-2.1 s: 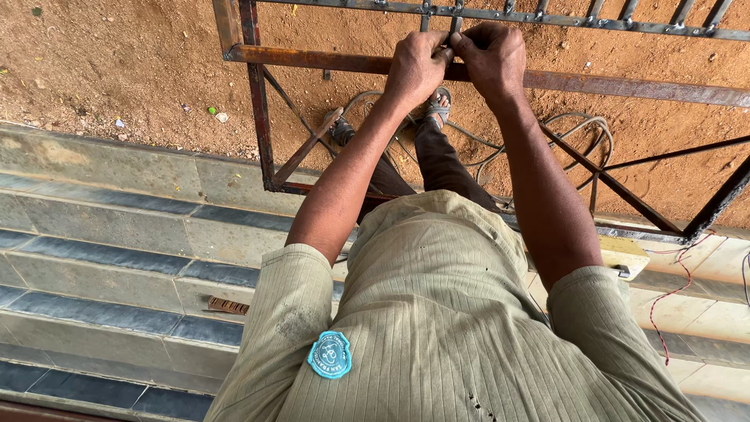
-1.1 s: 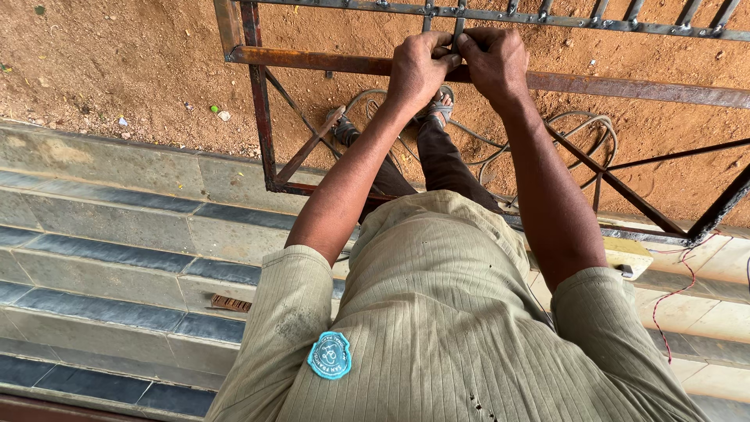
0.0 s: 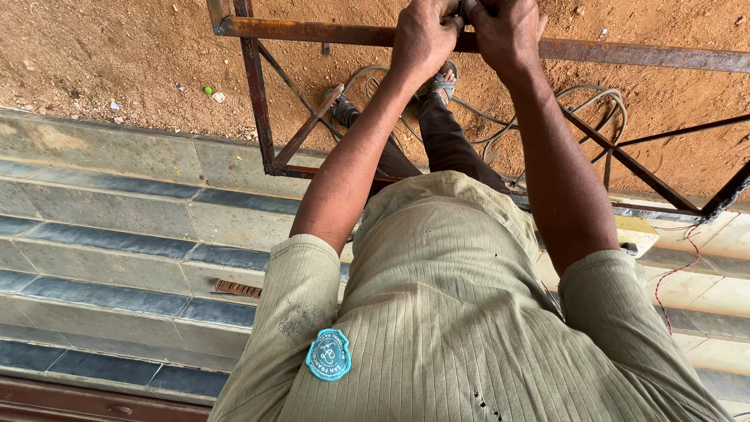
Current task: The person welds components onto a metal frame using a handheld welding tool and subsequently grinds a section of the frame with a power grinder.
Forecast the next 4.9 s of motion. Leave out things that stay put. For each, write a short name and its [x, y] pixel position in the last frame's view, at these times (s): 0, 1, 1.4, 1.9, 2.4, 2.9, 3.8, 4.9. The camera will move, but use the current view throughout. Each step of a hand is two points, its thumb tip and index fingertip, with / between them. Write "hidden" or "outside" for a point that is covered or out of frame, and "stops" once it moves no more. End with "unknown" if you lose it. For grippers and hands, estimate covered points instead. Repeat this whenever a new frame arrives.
short square steel piece: [462, 5] hidden hidden hidden [464, 7] [464, 0] outside outside
right hand: [470, 2]/[468, 6] [472, 5]/[477, 6] [472, 6]/[477, 8] [471, 4]/[474, 14] [529, 173]/[527, 166] [553, 209]/[559, 198] [524, 55]/[521, 41] [474, 11]/[474, 4]

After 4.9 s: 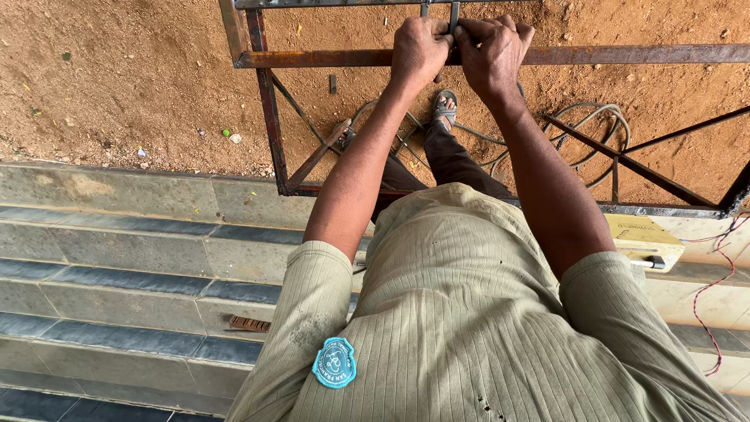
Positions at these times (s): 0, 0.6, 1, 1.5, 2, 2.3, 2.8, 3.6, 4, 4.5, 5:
black welding electrode holder: [590, 223] [590, 223] [590, 223] [585, 219] outside [565, 61] [503, 60] [496, 61] [502, 60] [493, 65] [487, 61]
right hand: [461, 29]/[461, 23] [513, 103]/[511, 94] [549, 230]/[548, 225] [585, 204]/[584, 197] outside [540, 93]/[573, 66] [468, 99]/[533, 38] [466, 105]/[525, 42] [468, 99]/[526, 42] [462, 106]/[523, 45] [457, 105]/[513, 41]

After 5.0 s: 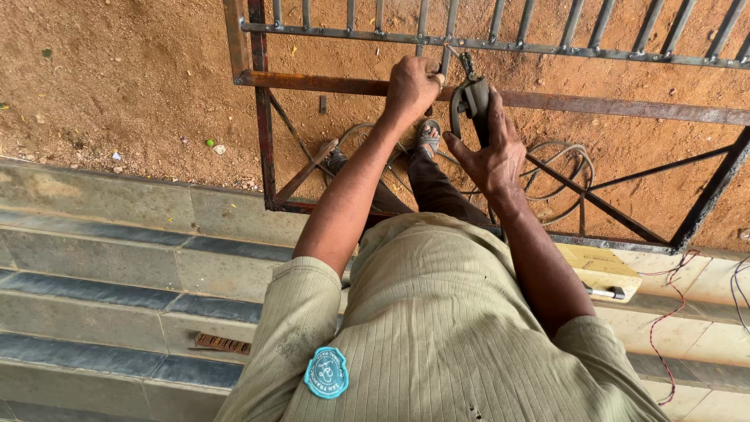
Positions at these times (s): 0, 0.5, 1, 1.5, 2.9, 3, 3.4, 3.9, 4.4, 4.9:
black welding electrode holder: [476, 103] [474, 102] [474, 103] [530, 110] [580, 250] [580, 248] [569, 245] stops
left hand: [439, 79]/[437, 70] [441, 78]/[441, 75] [441, 77]/[439, 72] [439, 81]/[437, 70] [443, 74]/[441, 71] [440, 77]/[438, 68] [421, 138]/[418, 125] [436, 111]/[439, 87] [430, 97]/[444, 76] [447, 96]/[422, 72]
right hand: [446, 138]/[498, 87] [444, 136]/[498, 87] [445, 138]/[496, 87] [492, 128]/[545, 92] [590, 232]/[579, 248] [590, 234]/[577, 246] [585, 238]/[571, 235] [572, 238]/[558, 233] [538, 229]/[539, 240] [548, 154]/[548, 169]

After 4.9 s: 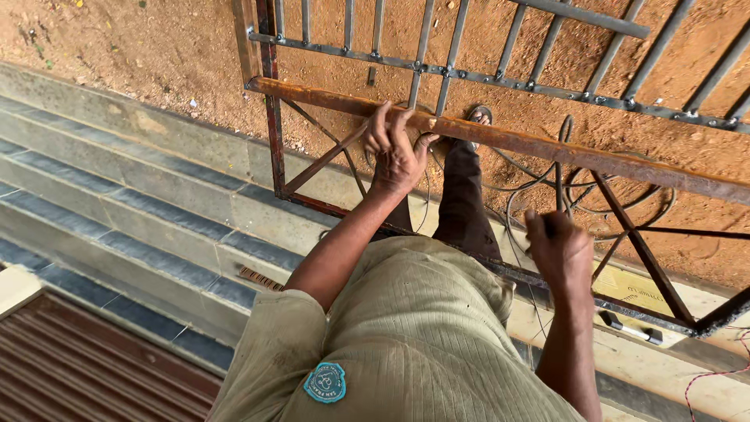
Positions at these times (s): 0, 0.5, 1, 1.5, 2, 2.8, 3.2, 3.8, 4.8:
black welding electrode holder: [573, 294] [573, 294] [573, 294] [573, 294] [573, 294] [572, 291] [604, 330] outside [733, 340]
small bunch of short steel pieces: hidden hidden hidden hidden [325, 38] [444, 221] [488, 251] [429, 231] [659, 150]
left hand: [436, 135]/[409, 110] [431, 130]/[374, 90] [418, 133]/[376, 92] outside [331, 35]/[332, 34] [452, 220]/[457, 216] [491, 256]/[495, 246] [439, 236]/[440, 229] [668, 150]/[658, 147]
right hand: [534, 215]/[536, 229] [612, 53]/[620, 32] [563, 30]/[563, 25] [544, 118]/[560, 93] [471, 250]/[482, 239] [598, 301]/[576, 284] [622, 327]/[619, 330] outside [695, 325]/[733, 330]

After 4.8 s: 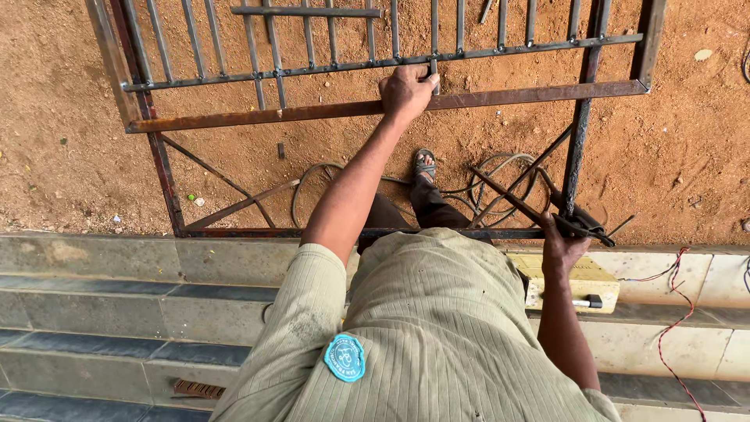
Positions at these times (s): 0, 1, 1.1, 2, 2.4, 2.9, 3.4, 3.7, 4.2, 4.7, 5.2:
small bunch of short steel pieces: [434, 80] [438, 73] [439, 73] [441, 64] stops
left hand: [437, 77]/[433, 79] [443, 72]/[437, 85] [442, 72]/[437, 85] [444, 62]/[441, 69] stops
right hand: [547, 216]/[575, 212] [546, 215]/[563, 218] [544, 215]/[561, 218] [518, 209]/[534, 205] [484, 46]/[491, 49] [484, 48]/[493, 64] stops

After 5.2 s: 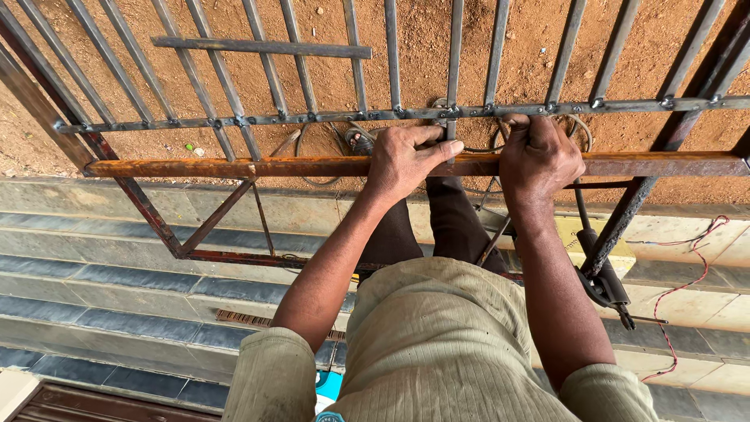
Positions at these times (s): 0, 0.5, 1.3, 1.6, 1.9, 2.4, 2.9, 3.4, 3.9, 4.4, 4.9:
small bunch of short steel pieces: [449, 137] [447, 138] [449, 139] [447, 140] [444, 140] [392, 178] [239, 255] [170, 265] [180, 293] [163, 307] [185, 267]
left hand: [459, 146]/[442, 132] [457, 148]/[443, 139] [459, 140]/[445, 143] [456, 137]/[438, 152] [456, 139]/[445, 142] [400, 196]/[392, 183] [247, 263]/[241, 258] [166, 268]/[168, 261] [178, 294]/[184, 283] [160, 313]/[157, 302] [184, 271]/[178, 262]
right hand: [516, 106]/[525, 128] [517, 110]/[522, 125] [523, 111]/[520, 122] [519, 101]/[525, 120] [519, 104]/[523, 122] [526, 108]/[532, 112] [447, 208]/[448, 204] [332, 314]/[341, 312] [261, 313]/[274, 308] [228, 286]/[238, 283] [258, 273]/[267, 277]

